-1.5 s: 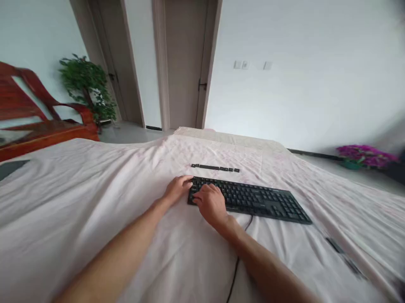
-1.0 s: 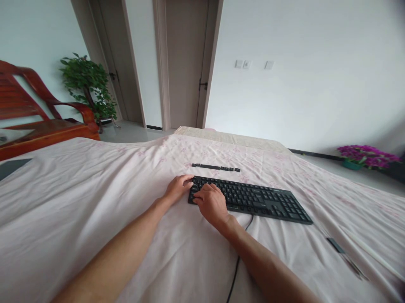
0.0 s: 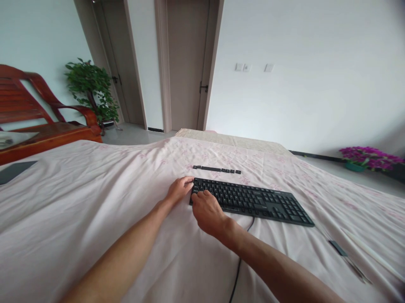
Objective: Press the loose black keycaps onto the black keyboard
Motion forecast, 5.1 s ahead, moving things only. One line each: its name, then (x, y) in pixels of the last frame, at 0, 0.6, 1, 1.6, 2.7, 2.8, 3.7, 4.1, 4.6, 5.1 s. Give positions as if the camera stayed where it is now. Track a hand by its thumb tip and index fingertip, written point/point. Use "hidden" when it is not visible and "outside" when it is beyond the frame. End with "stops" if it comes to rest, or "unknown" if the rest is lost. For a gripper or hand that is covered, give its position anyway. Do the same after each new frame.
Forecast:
small black keycap: (195, 167) (195, 167) (195, 166) (193, 166) (201, 200) stops
right hand: (196, 209)/(197, 211) (199, 166)/(199, 166) (198, 164)/(196, 165) (195, 166)/(193, 165) (202, 201)/(200, 203) (203, 201)/(200, 203) (203, 201)/(200, 204) (208, 204)/(200, 205) (207, 204)/(199, 205) (204, 202)/(197, 202)

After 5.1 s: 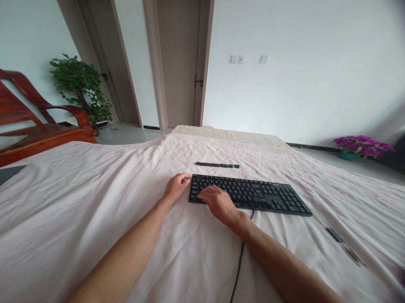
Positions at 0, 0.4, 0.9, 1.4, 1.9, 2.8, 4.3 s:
right hand: (203, 198)/(196, 198) (202, 200)/(197, 201) (202, 199)/(198, 200) (204, 197)/(198, 198) (203, 197)/(198, 200) (205, 200)/(198, 201) (197, 162)/(194, 163)

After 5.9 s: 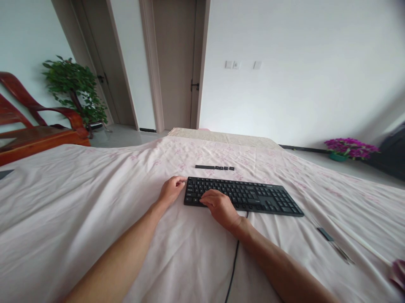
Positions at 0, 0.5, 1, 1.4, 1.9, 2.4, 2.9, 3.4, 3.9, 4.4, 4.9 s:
long black spacebar keycap: (205, 167) (205, 167) (205, 167) (205, 167) (205, 167) (205, 167) (205, 167) (206, 166) (203, 178) (221, 187) (227, 201)
left hand: (183, 184)/(188, 179) (183, 184)/(188, 179) (183, 184)/(187, 180) (183, 184)/(188, 179) (183, 184)/(187, 179) (183, 184)/(187, 179) (184, 184)/(188, 179) (183, 182)/(188, 178) (187, 178)/(185, 167) (212, 189)/(211, 185) (216, 197)/(218, 198)
right hand: (205, 201)/(198, 203) (205, 201)/(198, 203) (204, 200)/(198, 202) (204, 200)/(198, 203) (208, 202)/(199, 202) (206, 203)/(198, 206) (225, 178)/(217, 175) (210, 166)/(207, 165) (207, 180)/(203, 178) (231, 194)/(226, 186) (238, 196)/(232, 195)

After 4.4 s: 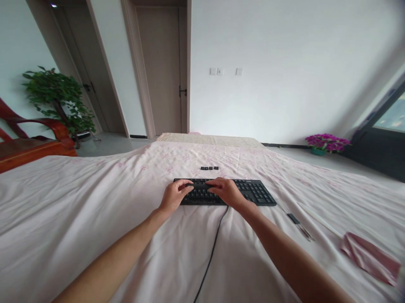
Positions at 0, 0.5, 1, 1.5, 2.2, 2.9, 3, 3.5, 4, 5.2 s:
long black spacebar keycap: (199, 184) (206, 196) (204, 194) (205, 196) (205, 193) (205, 192) (205, 192) (203, 198) stops
left hand: (192, 187)/(192, 184) (197, 194)/(199, 195) (194, 193)/(195, 193) (194, 196)/(198, 194) (192, 192)/(194, 190) (196, 191)/(198, 190) (194, 191)/(197, 190) (192, 199)/(195, 195) stops
right hand: (210, 190)/(206, 184) (216, 192)/(212, 191) (215, 189)/(211, 191) (215, 192)/(214, 195) (216, 189)/(214, 193) (216, 190)/(213, 192) (216, 192)/(214, 192) (215, 200)/(212, 198) (215, 201)/(213, 200) (216, 200)/(211, 203)

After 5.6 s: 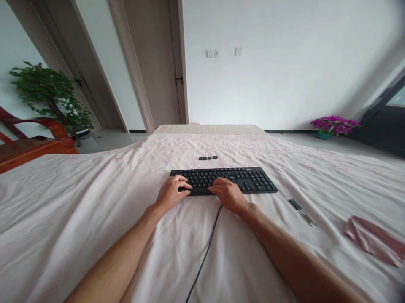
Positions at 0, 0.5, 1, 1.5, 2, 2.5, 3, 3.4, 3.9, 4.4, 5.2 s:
small black keycap: (201, 158) (201, 158) (201, 158) (201, 158) (201, 158) (201, 158) (201, 158) (198, 159) (198, 162) (199, 165) (205, 166)
left hand: (188, 191)/(192, 188) (188, 191)/(192, 188) (188, 192)/(194, 190) (185, 196)/(192, 190) (186, 196)/(194, 190) (171, 179)/(172, 172) stops
right hand: (213, 190)/(209, 192) (213, 190)/(209, 194) (213, 191)/(208, 194) (212, 192)/(211, 196) (214, 192)/(208, 193) (224, 172)/(218, 170) (204, 157)/(202, 158) (200, 158)/(198, 161) (199, 157)/(196, 159) (205, 162)/(202, 162) (208, 166)/(205, 166)

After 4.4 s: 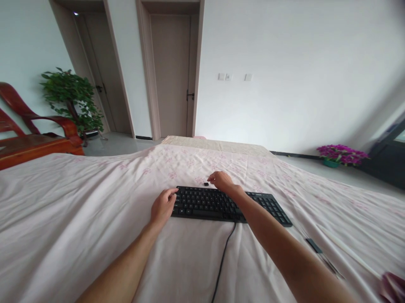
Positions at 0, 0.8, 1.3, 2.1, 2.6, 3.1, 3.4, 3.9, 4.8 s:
small black keycap: (206, 183) (212, 185) (209, 184) (206, 209) (206, 211) (210, 210) (232, 209) (228, 215) (227, 217)
left hand: (174, 195)/(178, 190) (174, 195)/(178, 190) (184, 198)/(186, 189) (204, 206)/(201, 205) (204, 207)/(200, 204) (207, 209)/(203, 203) (186, 195)/(185, 189) (180, 196)/(180, 189) (180, 197)/(180, 190)
right hand: (212, 181)/(209, 181) (215, 186)/(212, 185) (211, 185)/(208, 184) (210, 209)/(206, 208) (209, 211)/(204, 206) (215, 212)/(209, 207) (235, 208)/(229, 205) (231, 215)/(225, 213) (238, 224)/(228, 222)

